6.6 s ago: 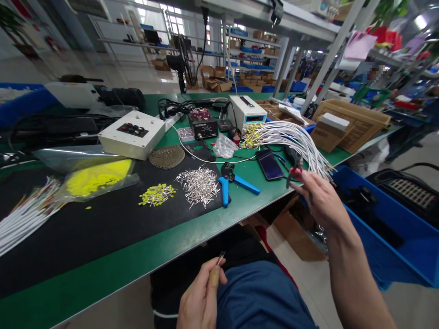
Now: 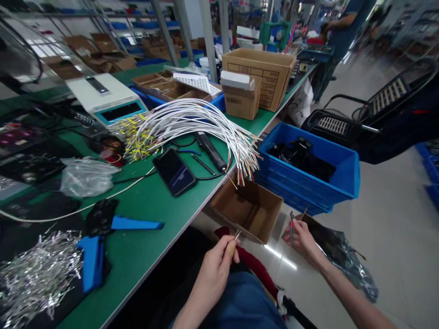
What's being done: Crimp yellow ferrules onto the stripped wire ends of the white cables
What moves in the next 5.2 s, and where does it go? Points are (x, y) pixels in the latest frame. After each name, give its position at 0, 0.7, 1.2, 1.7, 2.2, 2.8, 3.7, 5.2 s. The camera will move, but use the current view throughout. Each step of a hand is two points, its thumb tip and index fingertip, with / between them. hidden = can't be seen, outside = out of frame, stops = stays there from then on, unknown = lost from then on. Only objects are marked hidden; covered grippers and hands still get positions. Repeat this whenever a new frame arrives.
red-handled wire cutters: (292, 227) (265, 242) (260, 243) (264, 246) (264, 249) (269, 238) (265, 243) (266, 247)
white cable with stripped ends: (235, 239) outside outside outside outside outside outside outside
left hand: (235, 241)/(241, 243) (241, 240)/(247, 239) (244, 240)/(250, 245) (245, 241)/(250, 249) (246, 244)/(246, 262) (247, 246)/(246, 261) (241, 243)/(249, 251) (248, 244)/(254, 254)
right hand: (291, 219)/(287, 221) (265, 249)/(258, 237) (262, 249)/(253, 240) (262, 251)/(254, 245) (263, 255)/(253, 248) (266, 243)/(260, 238) (262, 247)/(257, 243) (264, 252)/(259, 252)

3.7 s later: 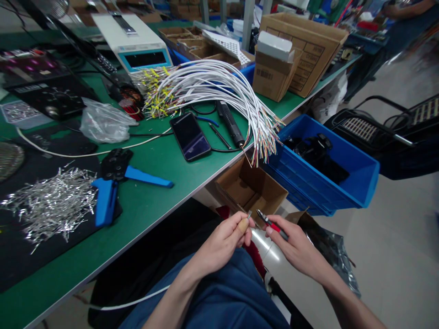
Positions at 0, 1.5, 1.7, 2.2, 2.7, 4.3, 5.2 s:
red-handled wire cutters: (272, 225) (272, 229) (273, 227) (276, 220) (270, 214) (96, 177) (96, 177)
white cable with stripped ends: (152, 294) (154, 293) (154, 293) (152, 293) (134, 308) hidden hidden
left hand: (249, 219)/(254, 228) (256, 221)/(258, 233) (258, 219)/(259, 230) (261, 210)/(262, 221) (248, 215)/(255, 217) unknown
right hand: (268, 228)/(262, 224) (269, 233)/(263, 232) (270, 230)/(263, 229) (270, 224)/(264, 221) (266, 216)/(265, 210) (98, 183)/(113, 169) (108, 198)/(125, 181)

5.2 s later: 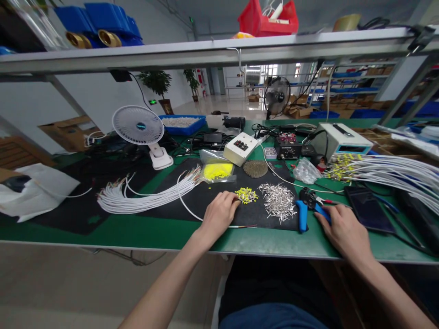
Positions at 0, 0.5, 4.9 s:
left hand: (238, 202)/(238, 201) (235, 198)/(235, 199) (250, 206)/(249, 205)

